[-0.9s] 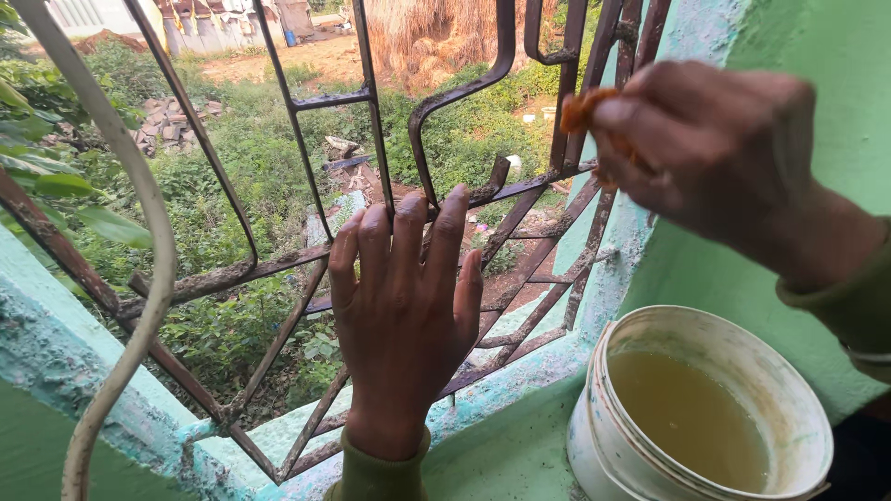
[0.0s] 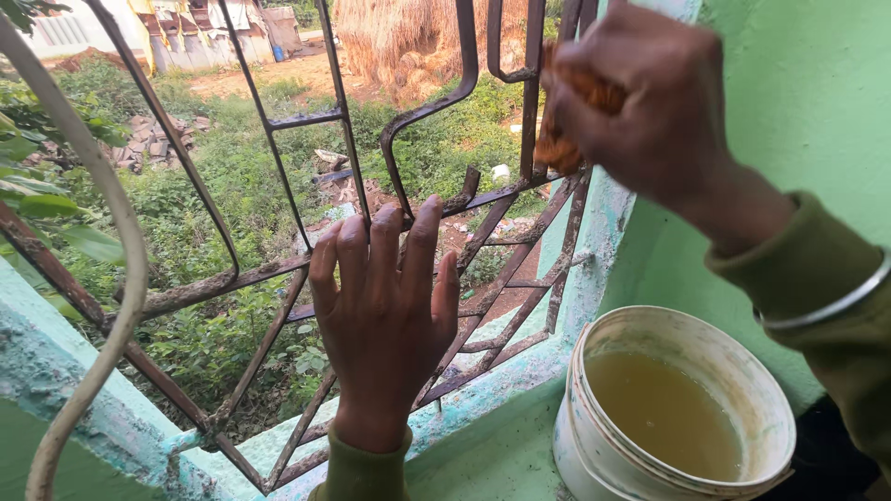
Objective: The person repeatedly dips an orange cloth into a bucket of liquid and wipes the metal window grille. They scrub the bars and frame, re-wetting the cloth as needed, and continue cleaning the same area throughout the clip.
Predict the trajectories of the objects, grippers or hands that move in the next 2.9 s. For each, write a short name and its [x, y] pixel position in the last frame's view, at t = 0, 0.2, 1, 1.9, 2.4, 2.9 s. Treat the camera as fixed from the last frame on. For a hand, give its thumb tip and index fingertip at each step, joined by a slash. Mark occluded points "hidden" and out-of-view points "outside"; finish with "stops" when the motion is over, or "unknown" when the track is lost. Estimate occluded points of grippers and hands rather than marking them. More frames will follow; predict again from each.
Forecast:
orange cloth: [571, 109] [574, 94] [546, 66] hidden hidden [561, 70]
right hand: [562, 88]/[566, 77] [557, 66]/[555, 58] [533, 42]/[544, 34] unknown

